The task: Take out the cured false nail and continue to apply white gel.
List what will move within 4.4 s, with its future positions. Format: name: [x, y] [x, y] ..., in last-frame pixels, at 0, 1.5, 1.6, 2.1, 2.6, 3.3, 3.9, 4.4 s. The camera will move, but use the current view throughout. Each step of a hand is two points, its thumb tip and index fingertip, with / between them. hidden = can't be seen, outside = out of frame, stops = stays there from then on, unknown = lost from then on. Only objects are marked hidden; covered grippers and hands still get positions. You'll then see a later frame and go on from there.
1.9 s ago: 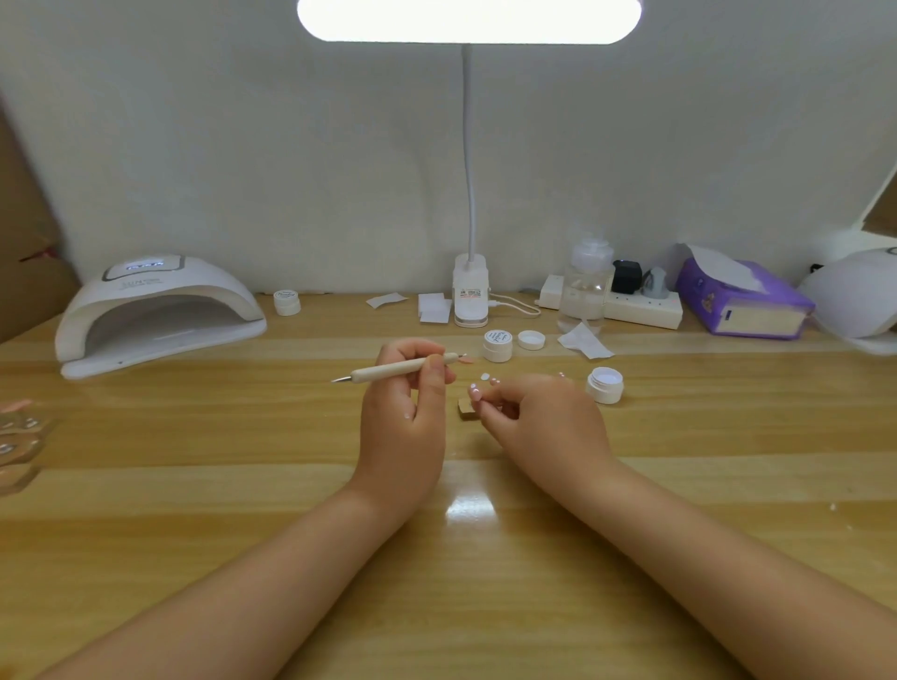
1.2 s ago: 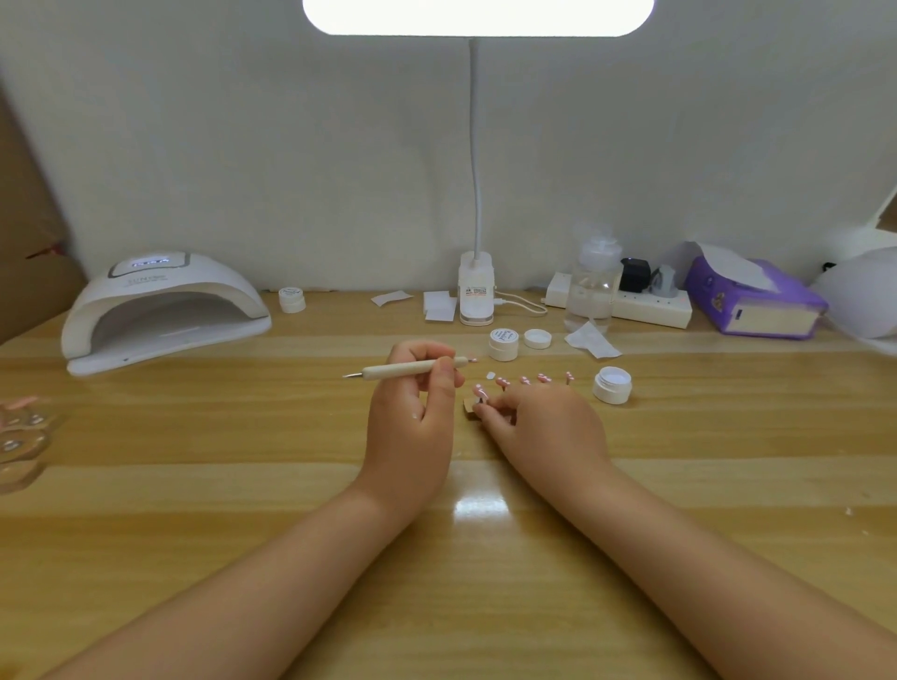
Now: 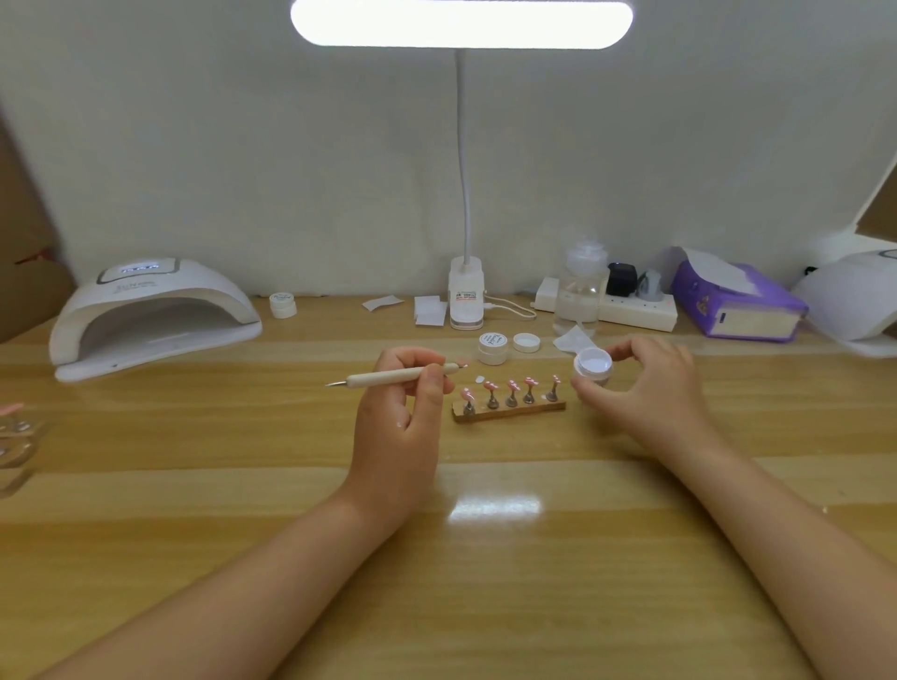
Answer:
white dotting pen: [395, 376] [429, 385] [420, 380] [403, 373] [396, 374] [396, 373] [401, 375] [403, 376]
open white gel jar: [593, 367] [496, 416] [499, 415] [499, 416] [608, 373] [598, 389] stops
wooden holder with dotted false nails: [509, 409] [509, 409] [509, 409] [509, 409] [509, 409] [509, 409] [459, 413] [461, 418]
left hand: [437, 365]/[447, 363] [471, 385]/[478, 393] [463, 377]/[469, 385] [441, 362]/[453, 368] [434, 363]/[446, 360] [434, 363]/[446, 361] [440, 364]/[452, 363] [440, 365]/[454, 365]
right hand: [572, 374]/[598, 358] [486, 438]/[494, 399] [485, 436]/[498, 402] [485, 437]/[502, 406] [592, 377]/[613, 366] [493, 394]/[511, 415] [464, 404]/[456, 402] [468, 401]/[461, 411]

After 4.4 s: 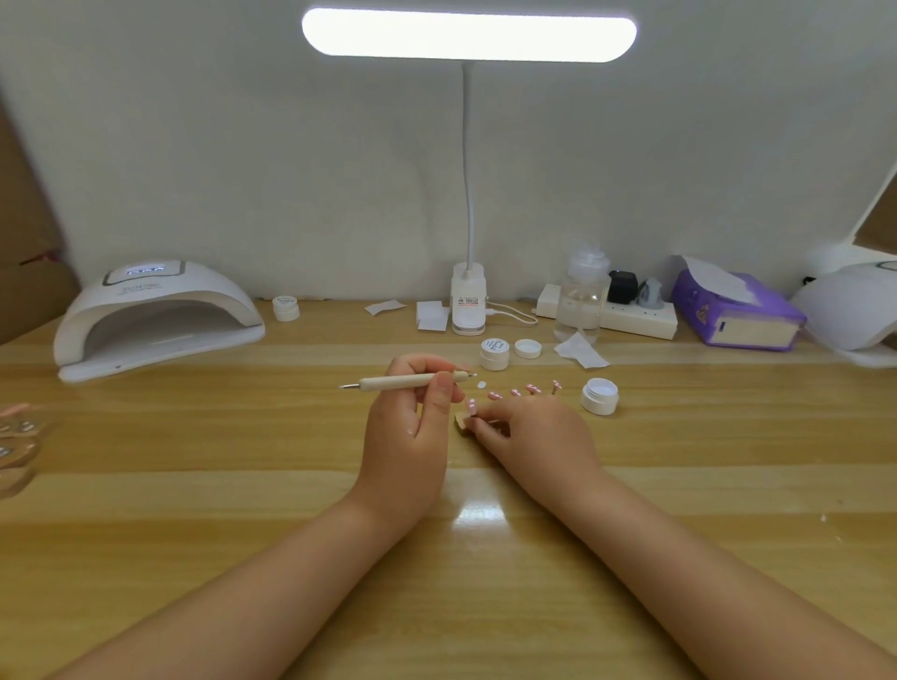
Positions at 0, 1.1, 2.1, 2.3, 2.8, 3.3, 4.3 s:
pink false nail on metal stand: [472, 409] [483, 400] stops
left hand: [444, 370]/[459, 370] [457, 382]/[472, 390] [457, 382]/[471, 388] [458, 382]/[471, 388] [452, 377]/[468, 383] [453, 378]/[465, 383] [459, 383]/[472, 391]

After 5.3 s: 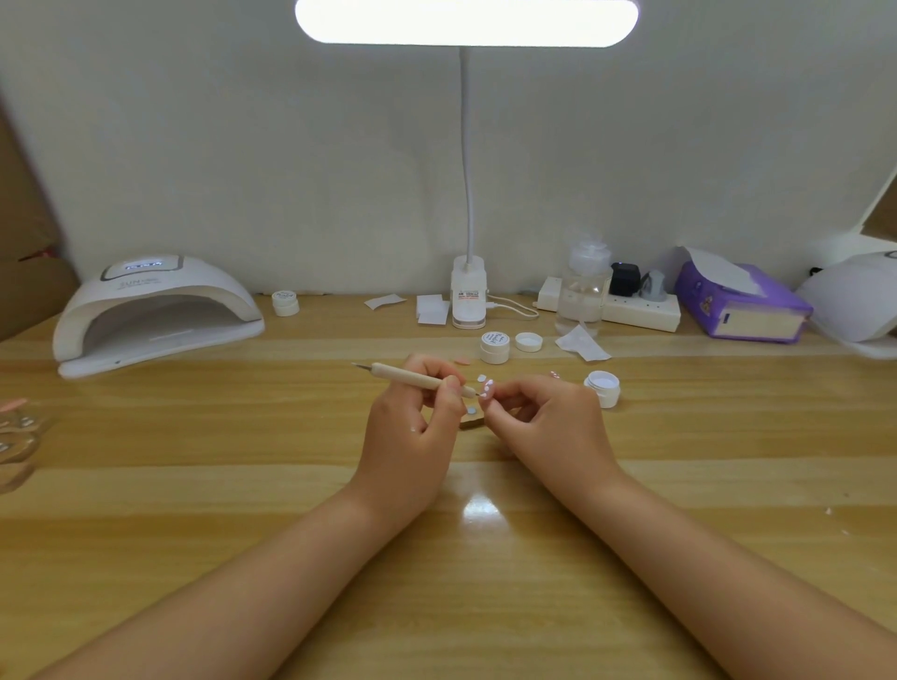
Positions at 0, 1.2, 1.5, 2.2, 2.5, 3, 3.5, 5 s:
white dotting pen: [415, 380] [403, 378] [409, 381] [413, 382] [413, 382] [415, 382] [400, 376] [389, 369]
pink false nail on metal stand: [486, 390] [488, 380] [486, 381] [486, 380] [487, 380] [485, 383] [485, 384] [471, 402]
wooden holder with dotted false nails: [476, 418] [476, 418] [476, 418] [476, 418] [476, 418] [476, 418] [476, 418] [509, 407]
left hand: [455, 374]/[467, 382] [446, 365]/[455, 365] [455, 375]/[467, 380] [457, 375]/[469, 378] [459, 374]/[470, 379] [457, 370]/[468, 370] [437, 361]/[450, 360] [421, 360]/[433, 360]
right hand: [485, 400]/[478, 401] [484, 383]/[476, 379] [485, 387]/[477, 378] [485, 388]/[476, 380] [485, 388]/[477, 377] [484, 387]/[476, 378] [481, 385]/[474, 383] [545, 394]/[549, 384]

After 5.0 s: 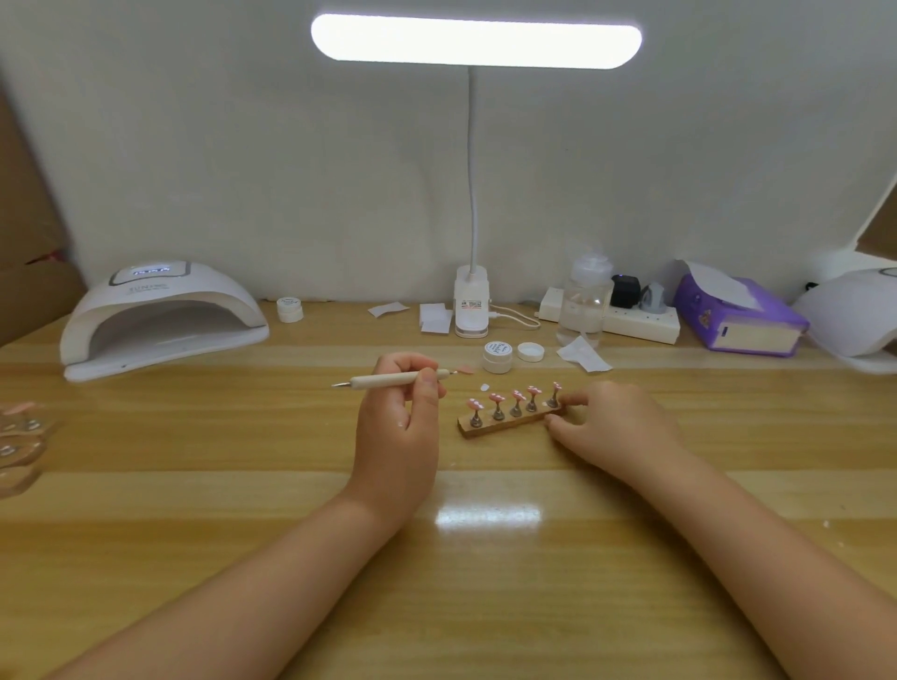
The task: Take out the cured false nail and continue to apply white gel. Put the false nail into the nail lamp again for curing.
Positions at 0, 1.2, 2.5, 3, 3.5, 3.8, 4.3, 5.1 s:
white dotting pen: [397, 379] [473, 338] [689, 363] [677, 363] [663, 362] [645, 357] [649, 358] [697, 357]
wooden holder with dotted false nails: [512, 416] [824, 364] outside outside outside outside stops
left hand: [428, 370]/[440, 369] [512, 327]/[533, 333] [716, 354]/[735, 368] [703, 353]/[720, 364] [691, 351]/[707, 360] [670, 349]/[690, 353] [674, 349]/[691, 354] [729, 347]/[747, 353]
right hand: [548, 404]/[551, 394] [828, 396]/[865, 418] outside outside outside outside outside [809, 289]/[812, 311]

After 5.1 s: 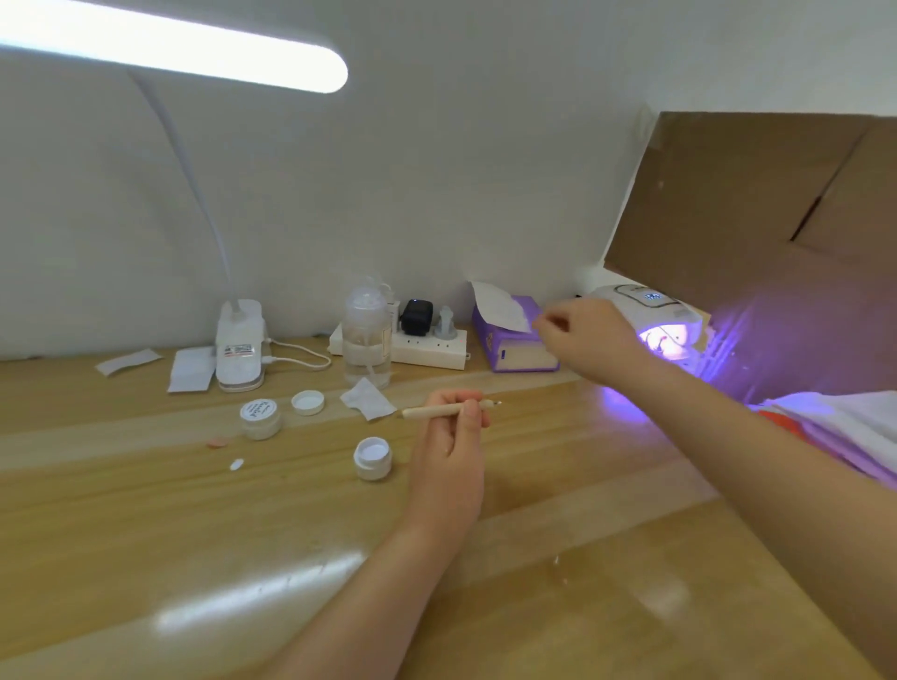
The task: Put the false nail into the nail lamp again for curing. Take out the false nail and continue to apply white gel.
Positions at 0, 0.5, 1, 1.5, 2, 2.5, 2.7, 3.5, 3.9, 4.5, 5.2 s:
white dotting pen: [446, 409] [250, 385] [57, 452] [34, 510] outside outside outside [15, 531] [105, 470] [284, 453] [188, 530]
wooden holder with pink false nails: hidden hidden outside outside outside outside outside outside outside [140, 498] [60, 524]
wooden holder with pink false nails: hidden hidden outside outside outside outside outside outside outside [146, 465] [95, 493]
left hand: [473, 395]/[487, 401] [252, 384]/[280, 394] [2, 468]/[30, 447] outside outside outside outside outside outside [138, 514]/[103, 394] [181, 530]/[195, 464]
right hand: [548, 321]/[553, 341] [239, 376]/[202, 386] [18, 450]/outside outside/[7, 508] outside outside outside outside [75, 466]/[82, 473] [267, 449]/[265, 453] [151, 530]/[148, 516]

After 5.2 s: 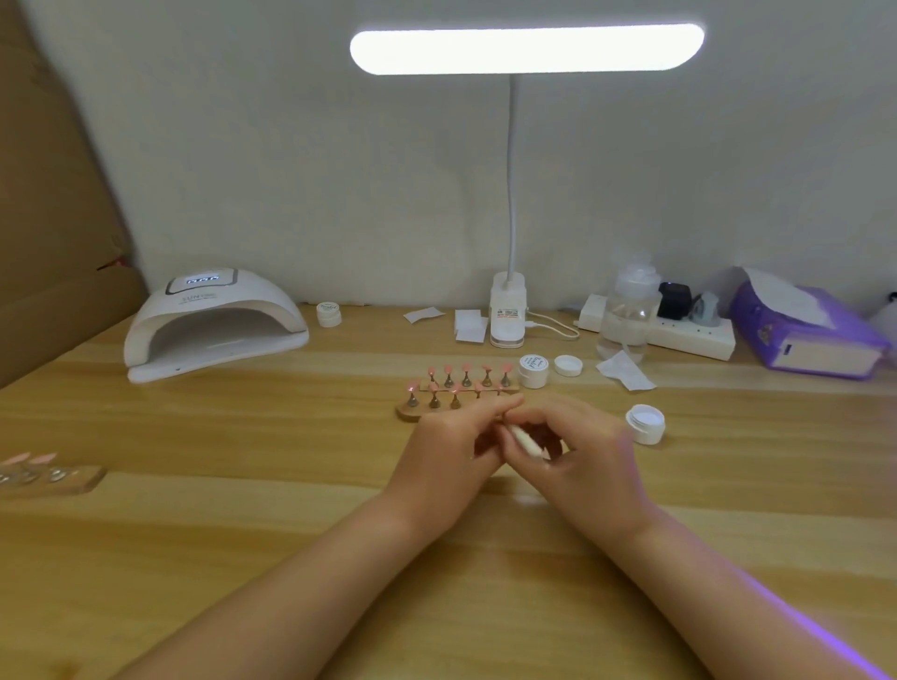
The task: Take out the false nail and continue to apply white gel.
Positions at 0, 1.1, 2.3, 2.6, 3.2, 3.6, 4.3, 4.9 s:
white dotting pen: [521, 437] [392, 376] [442, 405] [446, 407] [433, 401] [484, 430] [498, 425] [464, 416]
open white gel jar: [645, 423] [645, 423] [640, 424] [643, 423] [633, 407] [559, 447] [550, 452] [554, 445]
wooden holder with pink false nails: [451, 408] [471, 413] [520, 453] stops
left hand: [508, 438]/[524, 390] [409, 355]/[413, 337] [461, 386]/[472, 372] [464, 386]/[477, 374] [452, 375]/[468, 363] [511, 412]/[535, 420] [520, 417]/[523, 436] [479, 406]/[498, 404]
right hand: [502, 429]/[503, 418] [521, 426]/[524, 386] [649, 408]/[670, 397] [612, 434]/[651, 432] [615, 425]/[644, 407] [550, 477]/[567, 447] [543, 483]/[549, 447] [544, 476]/[559, 449]

